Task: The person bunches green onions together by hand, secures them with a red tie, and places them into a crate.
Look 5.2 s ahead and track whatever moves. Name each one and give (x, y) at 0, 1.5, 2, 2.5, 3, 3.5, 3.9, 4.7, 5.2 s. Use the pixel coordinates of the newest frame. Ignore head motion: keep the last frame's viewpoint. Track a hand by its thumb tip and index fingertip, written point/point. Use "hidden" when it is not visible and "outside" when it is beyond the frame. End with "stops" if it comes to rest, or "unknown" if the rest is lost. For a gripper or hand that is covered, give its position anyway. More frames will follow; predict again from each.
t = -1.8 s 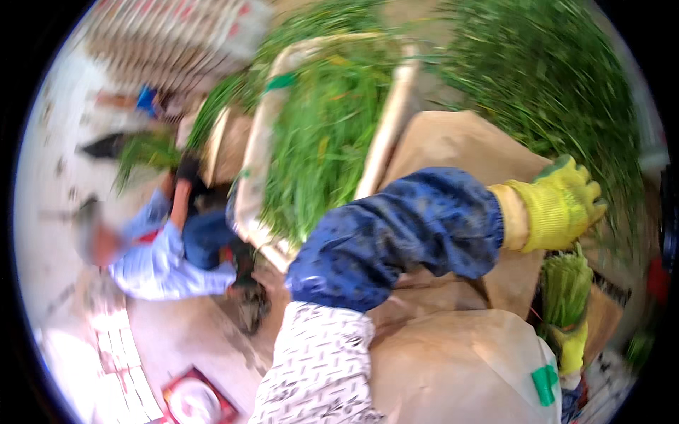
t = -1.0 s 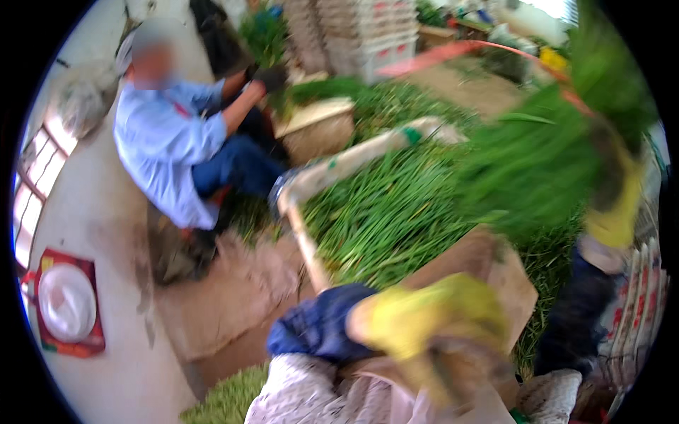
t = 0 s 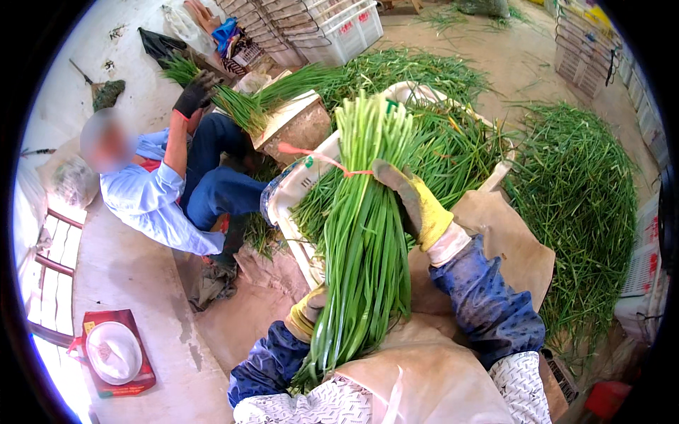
green onion bundle tied with red string: (364, 238) (245, 358) (212, 388) (220, 408) (220, 408) hidden hidden hidden hidden
red plastic tie: hidden hidden hidden hidden hidden hidden hidden (400, 412) outside
left hand: (341, 291)/(349, 292) (241, 360)/(231, 339) (224, 396)/(215, 385) (259, 364)/(255, 359) (319, 309)/(303, 281) (496, 266)/(507, 239) (561, 271)/(566, 255) (542, 252)/(558, 241) (539, 246)/(549, 233)
right hand: (383, 163)/(371, 163) (422, 132)/(418, 123) unknown

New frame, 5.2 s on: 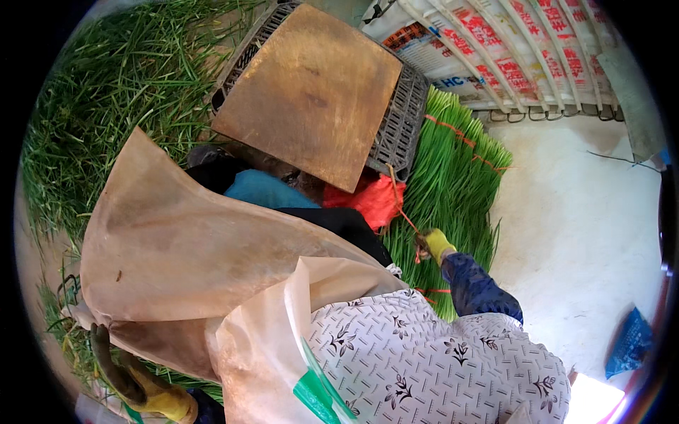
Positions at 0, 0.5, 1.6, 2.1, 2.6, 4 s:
red plastic tie: (408, 222) (485, 236) (310, 57) (324, 107) (256, 170) (256, 170)
left hand: (120, 356)/(98, 337) (105, 333)/(85, 313) (146, 386)/(129, 379) (168, 401)/(155, 402) (244, 394)/(241, 403) (253, 372)/(241, 380)
right hand: (414, 239)/(416, 245) (522, 195)/(517, 197) (296, 90)/(279, 65) (320, 109)/(310, 91) (212, 63)/(174, 60) (235, 365)/(235, 403)

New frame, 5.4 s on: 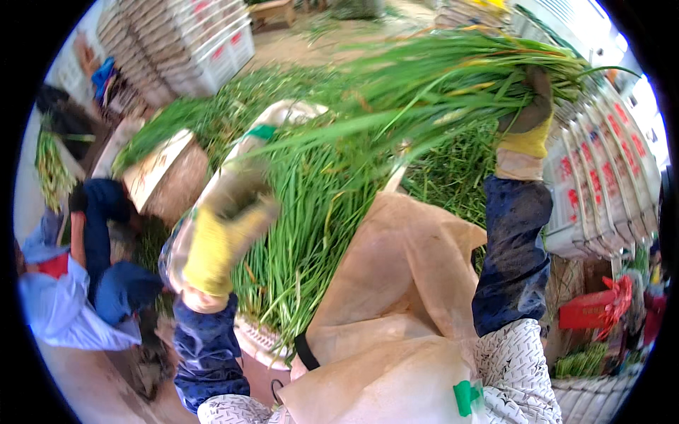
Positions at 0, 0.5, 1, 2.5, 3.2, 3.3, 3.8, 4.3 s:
loose bunch of green onions: (462, 85) (532, 160) (494, 169) (492, 257) (480, 223) (495, 234) (459, 250) (405, 275)
left hand: (286, 215)/(272, 176) (509, 114)/(522, 108) (486, 133)/(499, 136) (485, 190)/(486, 194) (499, 220)/(505, 230) (502, 208)/(508, 215) (390, 292)/(406, 283) (320, 311)/(346, 299)
right hand: (540, 71)/(532, 55) (551, 37)/(526, 27) (500, 247)/(524, 204) (485, 278)/(487, 280) (483, 264)/(500, 240) (494, 265)/(504, 242) (517, 243)/(499, 216) (513, 211)/(502, 219)

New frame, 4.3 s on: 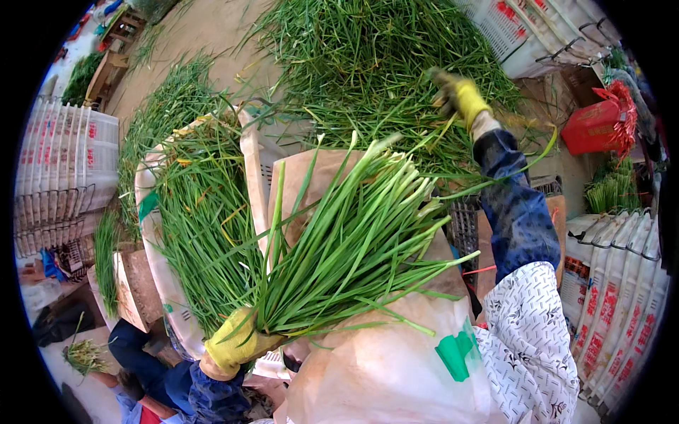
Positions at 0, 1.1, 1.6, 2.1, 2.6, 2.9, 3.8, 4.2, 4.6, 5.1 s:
loose bunch of green onions: (337, 242) (347, 256) (341, 248) (334, 251) (328, 243) (331, 233) (345, 246) (332, 250) (309, 221) (303, 217)
left hand: (278, 338)/(288, 317) (282, 327)/(278, 293) (268, 326)/(253, 290) (271, 313)/(259, 292) (271, 316)/(252, 295) (266, 313)/(250, 295) (278, 321)/(259, 298) (266, 316)/(249, 293) (253, 314)/(250, 289) (267, 310)/(266, 288)
right hand: (429, 69)/(425, 82) (366, 177)/(345, 138) (413, 87)/(406, 73) (380, 174)/(350, 150) (412, 231)/(409, 161) (424, 172)/(417, 158) (319, 157)/(312, 156) (362, 177)/(355, 152) (457, 69)/(456, 64) (446, 127)/(445, 108)

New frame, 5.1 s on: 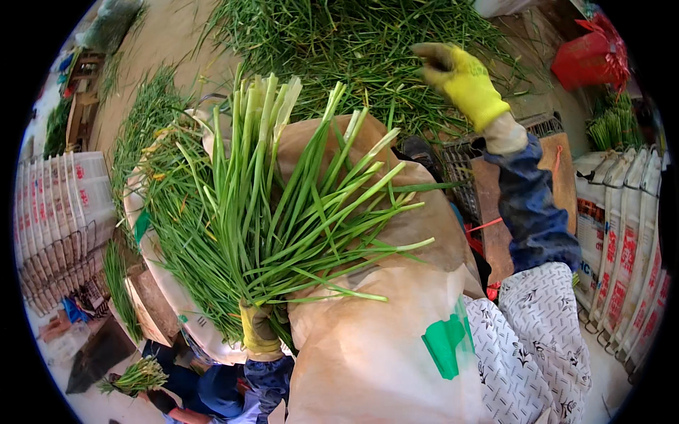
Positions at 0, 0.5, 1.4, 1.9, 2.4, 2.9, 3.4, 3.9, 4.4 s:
loose bunch of green onions: (284, 201) (288, 202) (292, 203) (295, 199) (296, 196) (307, 194) (314, 198) (315, 200) (316, 204)
left hand: (268, 304)/(263, 282) (269, 301)/(263, 284) (275, 301)/(274, 288) (281, 299)/(276, 287) (286, 297)/(281, 283) (294, 292)/(285, 274) (298, 297)/(283, 280) (295, 301)/(285, 283) (298, 304)/(290, 285)
right hand: (410, 73)/(405, 53) (398, 130)/(392, 123) (399, 68)/(402, 27) (340, 109)/(342, 106) (323, 133)/(325, 129) (411, 15)/outside outside (278, 15)/(276, 19) (285, 19)/(283, 2)

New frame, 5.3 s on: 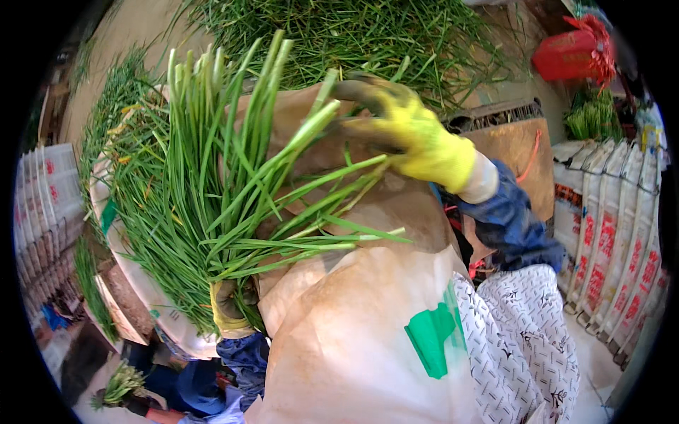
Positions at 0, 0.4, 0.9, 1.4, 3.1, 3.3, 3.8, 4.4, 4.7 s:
loose bunch of green onions: (249, 175) (249, 179) (251, 171) (255, 173) (279, 175) (278, 171) (279, 180) (291, 179) (299, 177)
left hand: (226, 277)/(232, 261) (231, 276)/(234, 258) (231, 275)/(238, 260) (239, 281)/(244, 258) (249, 286)/(233, 259) (248, 282)/(231, 253) (256, 280)/(243, 258) (270, 277)/(258, 258) (269, 275)/(257, 259)
right hand: (365, 148)/(332, 129) (392, 86)/(379, 73) (376, 121)/(354, 82) (448, 82)/(437, 61) (387, 80)/(371, 56) (402, 113)/(386, 87) (313, 59)/(303, 56) (263, 30)/(253, 37) (270, 45)/(275, 44)

